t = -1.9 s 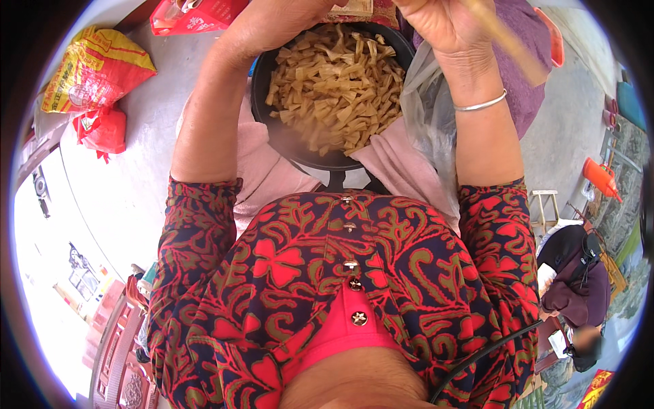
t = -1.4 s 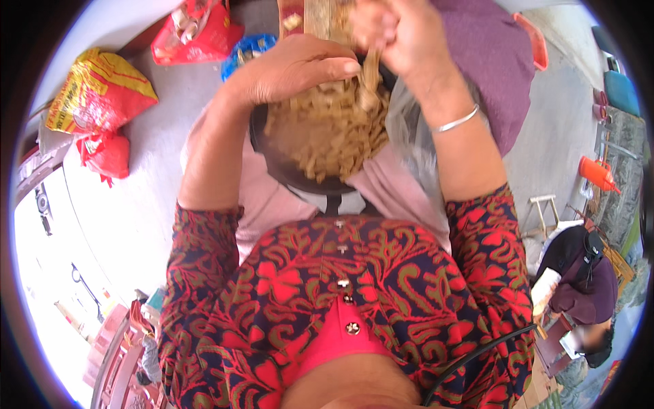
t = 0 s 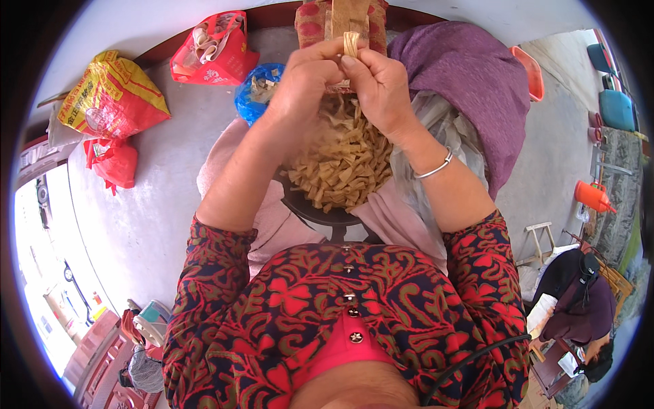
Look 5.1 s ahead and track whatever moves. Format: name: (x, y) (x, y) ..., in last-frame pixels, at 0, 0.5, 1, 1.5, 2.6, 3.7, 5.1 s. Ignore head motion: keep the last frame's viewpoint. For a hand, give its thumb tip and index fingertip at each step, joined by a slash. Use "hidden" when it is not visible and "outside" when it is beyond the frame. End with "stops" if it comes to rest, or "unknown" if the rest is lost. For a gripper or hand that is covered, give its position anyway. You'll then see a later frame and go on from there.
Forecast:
short tan tofu skin strip: (350, 46) (340, 70) (351, 67) (342, 54) (349, 52) (348, 37) hidden
left hand: (341, 65)/(360, 48) (326, 68)/(333, 69) (337, 65)/(330, 60) (301, 45)/(285, 77) (328, 61)/(321, 50) (334, 46)/(325, 33) (257, 54)/(245, 44)
right hand: (341, 65)/(346, 70) (348, 66)/(348, 75) (366, 63)/(359, 62) (376, 62)/(369, 69) (368, 41)/(375, 45) (364, 36)/(364, 36) outside/(460, 3)

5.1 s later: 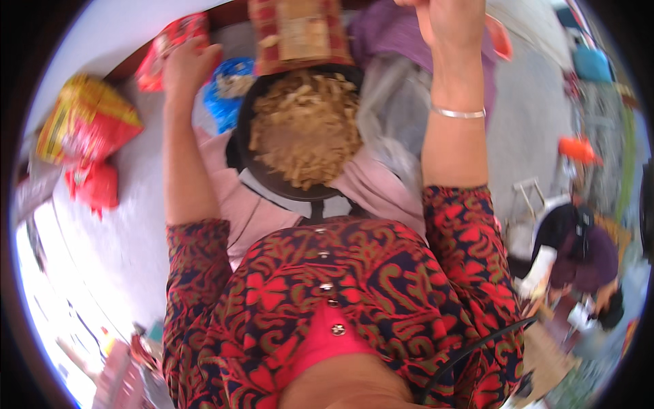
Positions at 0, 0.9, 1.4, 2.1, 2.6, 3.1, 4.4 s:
long tan tofu skin strip: hidden hidden hidden (558, 169) (532, 212) (493, 107) (430, 68)
left hand: (220, 44)/(207, 38) (280, 118)/(279, 117) (291, 144)/(289, 139) (312, 150)/(311, 146) (461, 148)/(461, 70) (102, 33)/outside (241, 10)/outside
right hand: outside (449, 61)/(447, 54) (432, 78)/(441, 71) (631, 146)/(631, 157) unknown

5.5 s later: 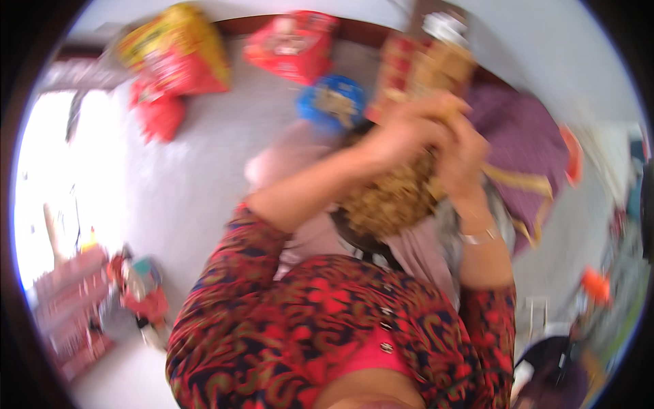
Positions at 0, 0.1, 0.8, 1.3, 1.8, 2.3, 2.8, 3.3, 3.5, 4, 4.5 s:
long tan tofu skin strip: (506, 179) (513, 183) (526, 180) (526, 186) (539, 191) (528, 186) (521, 181) (510, 179) (511, 178) (513, 176) (518, 182)
left hand: (444, 134)/(459, 121) (454, 137)/(460, 127) (443, 127)/(439, 128) (452, 131)/(440, 124) (441, 110)/(421, 129) (437, 145)/(425, 140) (427, 111)/(419, 104) (393, 51)/(417, 77) (374, 44)/(397, 65) (434, 121)/(447, 111) (429, 113)/(435, 117)
right hand: (436, 123)/(436, 109) (461, 123)/(450, 113) (450, 135)/(447, 124) (465, 127)/(458, 120) (488, 135)/(481, 136) (460, 137)/(459, 143) (455, 103)/(460, 115) (431, 123)/(419, 136) (438, 129)/(423, 134) (455, 119)/(446, 134) (445, 134)/(444, 128)

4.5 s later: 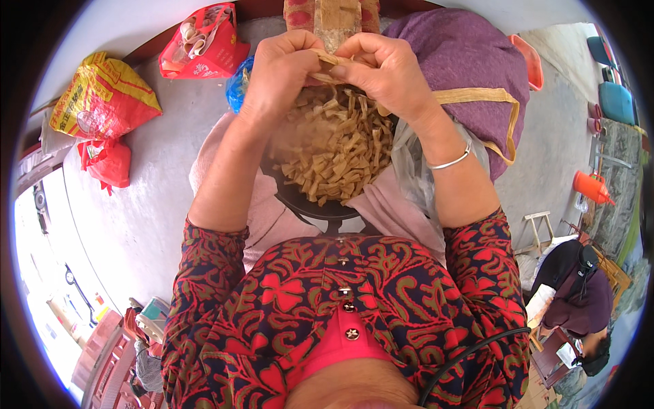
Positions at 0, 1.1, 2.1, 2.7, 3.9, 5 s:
long tan tofu skin strip: (458, 96) (473, 96) (449, 97) (457, 115) (402, 133) (412, 136)
left hand: (314, 57)/(323, 58) (326, 49)/(312, 52) (288, 22)/(325, 34) (335, 50)/(346, 27) (333, 66)/(322, 65) (320, 64)/(314, 59)
right hand: (333, 71)/(334, 65) (365, 53)/(363, 59) (318, 55)/(311, 71) (317, 67)/(324, 48) (340, 50)/(332, 54) (359, 51)/(365, 58)

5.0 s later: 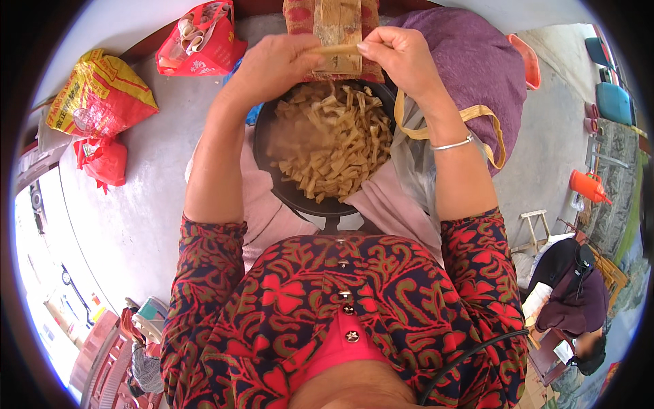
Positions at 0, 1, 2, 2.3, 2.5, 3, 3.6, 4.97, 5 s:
long tan tofu skin strip: (411, 132) (356, 116) (384, 116) (382, 115) (382, 113) (397, 108) (391, 109) (298, 58) (296, 57)
left hand: (319, 60)/(313, 55) (184, 27)/(239, 12) (325, 56)/(326, 59) (321, 51)/(317, 50) (338, 59)/(335, 60) (291, 38)/(278, 64) (340, 62)/(333, 30) (189, 9)/(211, 22) (184, 13)/(213, 15)
right hand: (359, 47)/(364, 55) (331, 52)/(313, 62) (340, 59)/(338, 60) (360, 55)/(353, 58) (352, 45)/(345, 49) (371, 51)/(364, 58) (356, 58)/(359, 68) (313, 59)/(308, 79) (319, 54)/(310, 75)

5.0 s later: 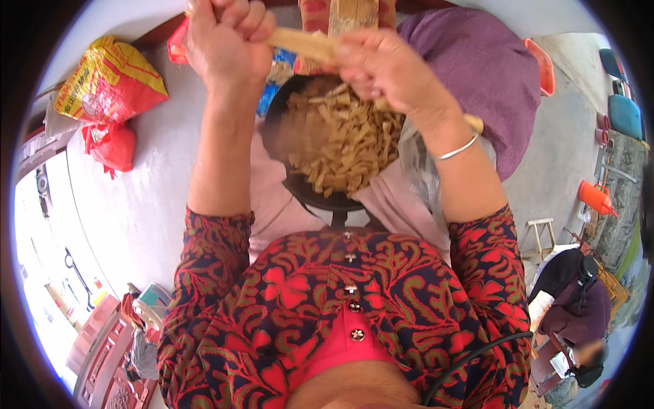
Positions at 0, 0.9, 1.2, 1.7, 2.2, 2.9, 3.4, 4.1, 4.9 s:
long tan tofu skin strip: (312, 46) (404, 116) (422, 105) (406, 92) (387, 43) (370, 32) (353, 31) (334, 30) (377, 41)
left hand: outside/(226, 1) (348, 33)/(355, 37) (347, 31)/(347, 38) (355, 56)/(350, 55) (314, 30)/(303, 58) (344, 37)/(329, 32) (359, 50)/(341, 54) (301, 28)/(321, 13) (363, 50)/(362, 45)
right hand: (335, 45)/(325, 65) (367, 31)/(368, 47) (354, 34)/(356, 38) (370, 29)/(359, 40) (395, 40)/(391, 52) (384, 29)/(388, 35) (368, 24)/(364, 40) (348, 44)/(328, 42) (385, 42)/(374, 47)

